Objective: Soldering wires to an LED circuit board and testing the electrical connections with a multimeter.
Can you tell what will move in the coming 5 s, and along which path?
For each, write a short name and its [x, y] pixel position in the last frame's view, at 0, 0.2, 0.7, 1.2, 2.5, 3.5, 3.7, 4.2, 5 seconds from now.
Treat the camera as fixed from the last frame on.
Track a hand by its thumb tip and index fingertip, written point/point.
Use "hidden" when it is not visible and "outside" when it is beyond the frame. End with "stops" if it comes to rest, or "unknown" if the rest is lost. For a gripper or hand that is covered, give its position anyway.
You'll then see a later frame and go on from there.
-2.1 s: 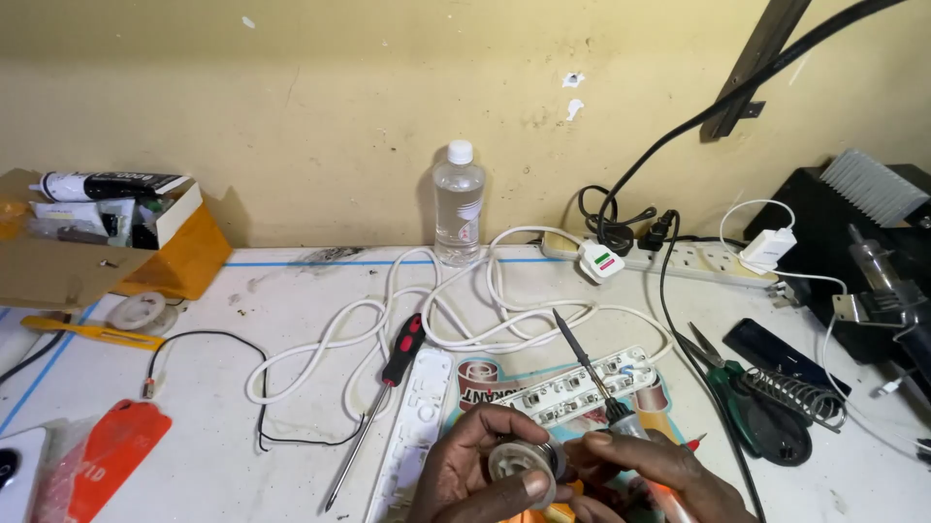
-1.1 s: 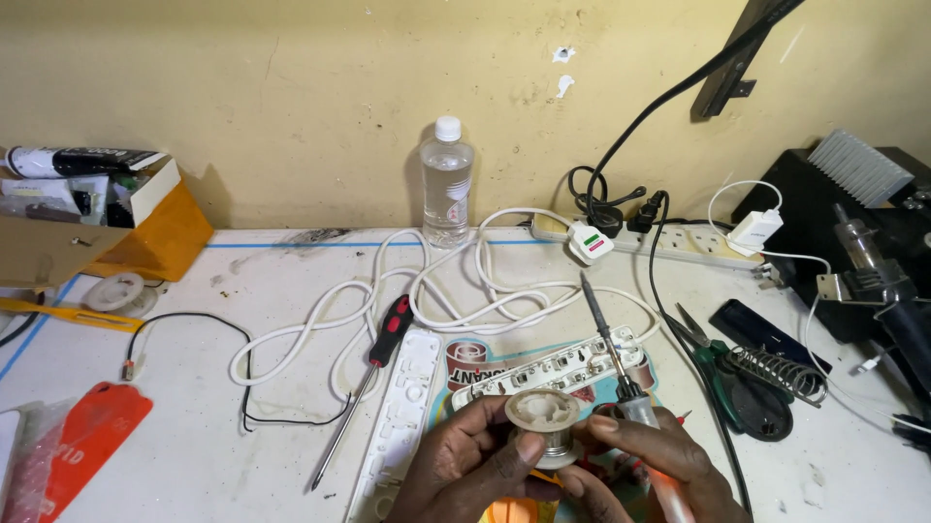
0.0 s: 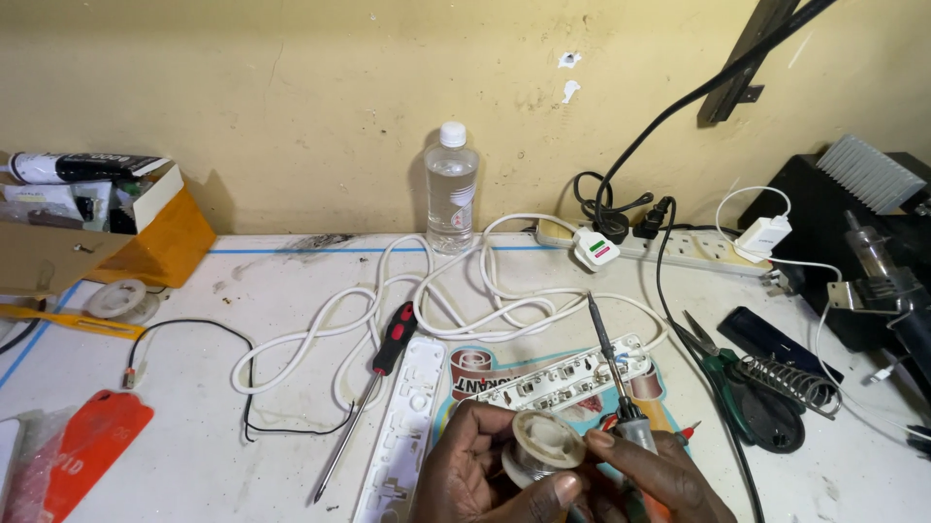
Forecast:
solder wire spool: [543, 447] [533, 451] [541, 475] [552, 489] [490, 453] [486, 432] [498, 437] [507, 445] [495, 473]
soldering iron with clear handle: [634, 427] [656, 416] [612, 427] [594, 422] [627, 416] [623, 422] [636, 412] [605, 425] [618, 422]
left hand: [571, 480]/[536, 439] [558, 484]/[537, 424] [519, 506]/[531, 445] [564, 491]/[539, 456] [555, 471]/[530, 428] [529, 447]/[515, 403] [524, 440]/[531, 412] [521, 447]/[527, 404] [526, 478]/[550, 473]
right hand: [583, 480]/[597, 433] [610, 471]/[613, 424] [612, 494]/[583, 429] [569, 508]/[559, 444] [592, 479]/[606, 438] [599, 470]/[588, 432] [597, 455]/[600, 429] [576, 479]/[570, 441] [578, 475]/[589, 441]

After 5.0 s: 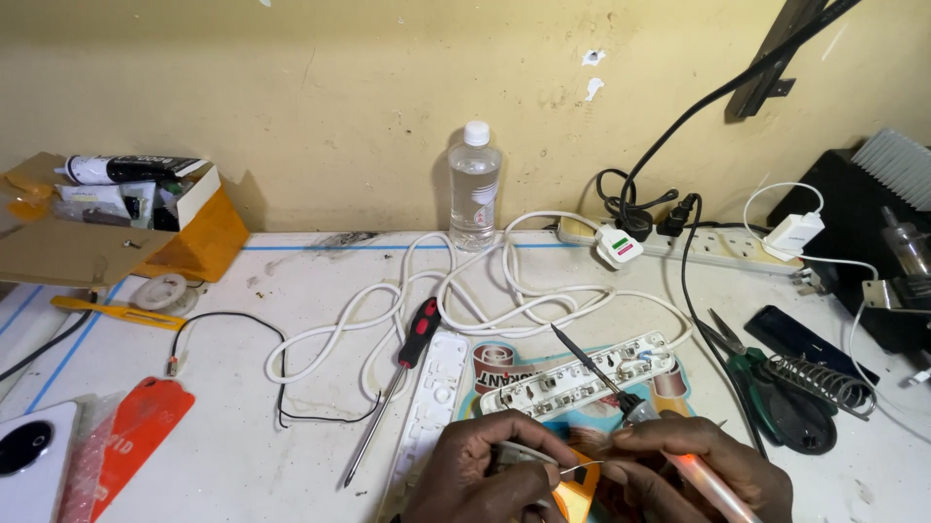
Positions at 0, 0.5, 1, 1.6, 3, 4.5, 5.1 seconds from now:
solder wire spool: [521, 465] [499, 465] [456, 443] [448, 438] [459, 440] stops
soldering iron with clear handle: [644, 418] [685, 400] [689, 395] [678, 425] stops
left hand: [552, 470]/[575, 467] [551, 456]/[540, 461] [495, 421]/[489, 432] [499, 419]/[490, 425] [509, 428]/[501, 429] stops
right hand: [603, 470]/[615, 437] [638, 444]/[651, 406] [738, 378]/[666, 360] [710, 419]/[677, 407] [708, 417]/[671, 408] stops

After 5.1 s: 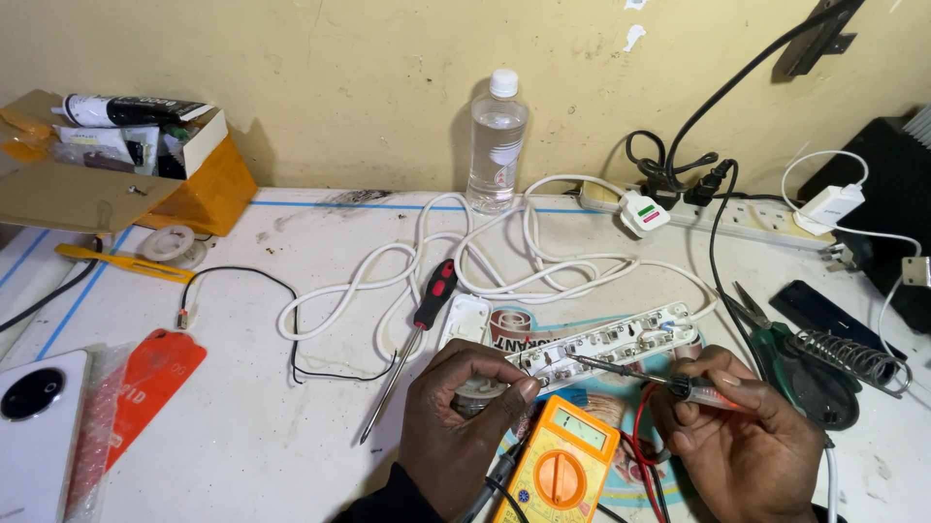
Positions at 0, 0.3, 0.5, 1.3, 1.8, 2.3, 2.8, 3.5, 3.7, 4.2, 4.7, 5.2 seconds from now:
soldering iron with clear handle: [698, 392] [698, 392] [698, 391] [697, 391] [700, 387] outside [730, 376] [692, 383] stops
right hand: [728, 378]/[693, 376] [726, 378]/[694, 374] [726, 377]/[697, 373] [725, 378]/[694, 378] [736, 370]/[699, 367] outside [751, 366]/[746, 369] [716, 370]/[714, 376] [718, 371]/[716, 381] stops

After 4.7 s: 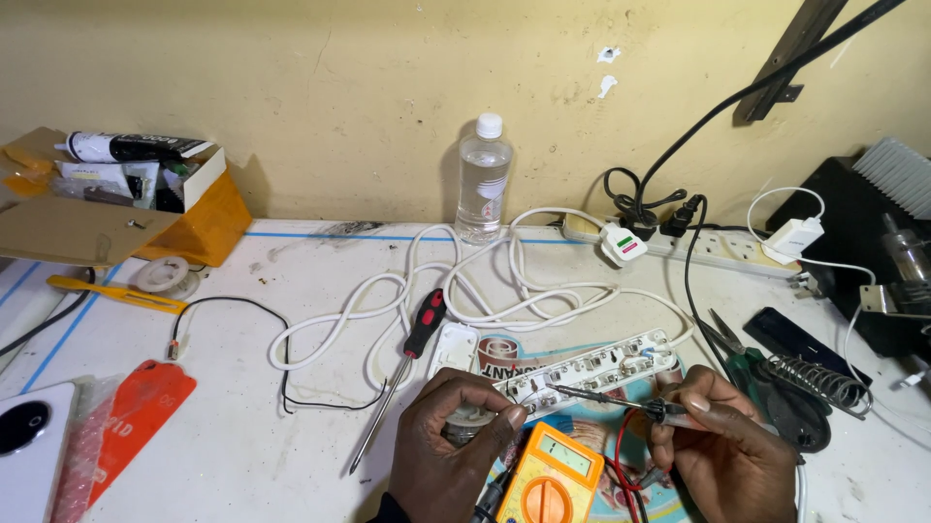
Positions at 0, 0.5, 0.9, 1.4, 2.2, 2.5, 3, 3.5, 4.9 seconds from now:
solder wire spool: [467, 424] [467, 423] [467, 424] [467, 423] [468, 425] [468, 424] [467, 426] [487, 443] [498, 452]
soldering iron with clear handle: [675, 414] [674, 414] [675, 414] [675, 414] [684, 399] [782, 365] [691, 400] [694, 394] [680, 393]
orange digital multimeter: [551, 485] [551, 485] [551, 485] [551, 485] [551, 485] [551, 485] [551, 485] [550, 493] [574, 515]
left hand: [517, 409]/[509, 413] [517, 409]/[509, 411] [518, 409]/[509, 413] [518, 409]/[510, 411] [518, 409]/[509, 414] [517, 410]/[508, 415] [517, 412]/[508, 418] [543, 437]/[526, 442] [545, 439]/[530, 449]
right hand: [697, 398]/[696, 413] [696, 399]/[697, 413] [697, 398]/[695, 412] [695, 398]/[695, 411] [707, 388]/[703, 397] [791, 351]/[803, 360] [707, 389]/[695, 395] [714, 389]/[707, 391] [707, 378]/[690, 386]

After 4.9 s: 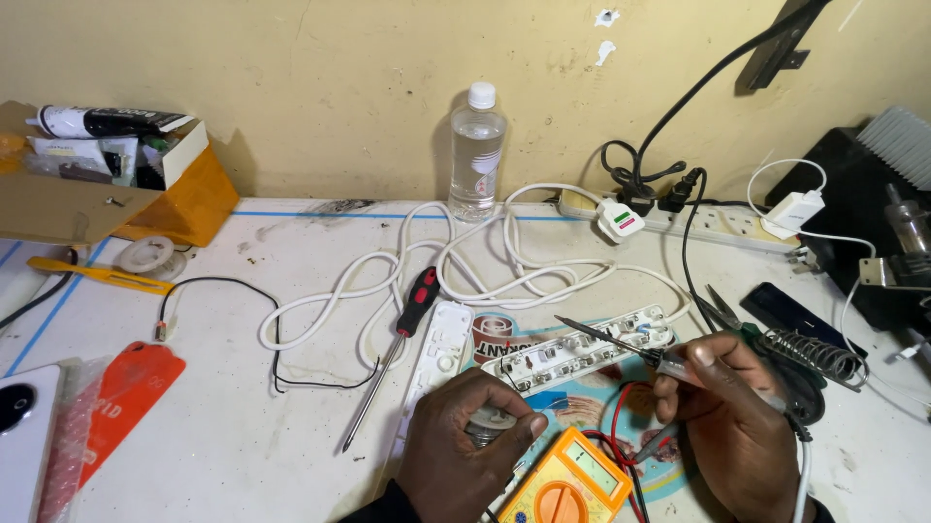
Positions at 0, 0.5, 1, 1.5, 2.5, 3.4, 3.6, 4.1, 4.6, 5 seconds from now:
solder wire spool: [490, 426] [505, 435] [513, 446] [507, 443] [492, 428] [478, 414] [462, 406] [461, 391] stops
soldering iron with clear handle: [675, 366] [655, 366] [620, 392] [617, 397] [691, 345] [668, 353] [670, 348] [662, 372] [646, 375] [644, 377]
left hand: [538, 412]/[524, 423] [564, 426]/[550, 430] [573, 439]/[555, 445] [568, 439]/[543, 445] [551, 415]/[530, 424] [530, 397]/[518, 407] [516, 387]/[504, 397] [505, 372]/[497, 384] stops
right hand: [703, 350]/[685, 359] [625, 426]/[631, 364] [593, 446]/[596, 395] [588, 441]/[583, 404] [633, 401]/[653, 340] [683, 371]/[643, 345] [681, 361]/[670, 320] [680, 372]/[654, 354] [663, 381]/[637, 358] [660, 382]/[634, 358]

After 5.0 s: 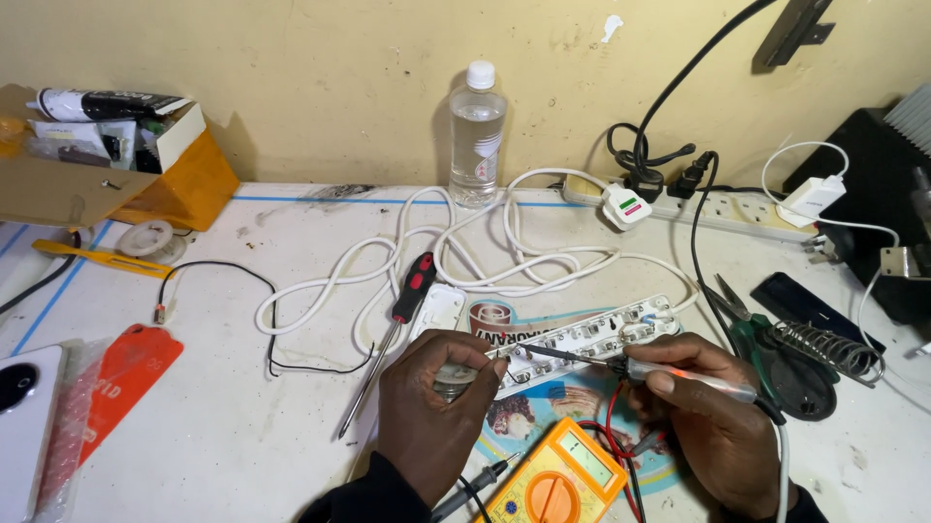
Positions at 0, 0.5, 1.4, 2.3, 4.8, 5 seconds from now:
solder wire spool: [452, 381] [453, 380] [455, 358] [436, 361] [315, 323] [315, 323]
soldering iron with clear handle: [643, 370] [643, 371] [642, 374] [743, 335] [897, 379] [921, 393]
left hand: [497, 360]/[485, 374] [497, 361]/[485, 374] [507, 343]/[513, 329] [485, 349]/[487, 349] [467, 403]/[473, 395] [483, 484]/[496, 449]
right hand: [659, 376]/[634, 352] [657, 379]/[634, 353] [655, 379]/[631, 354] [768, 346]/[743, 317] outside [718, 425]/[681, 397]

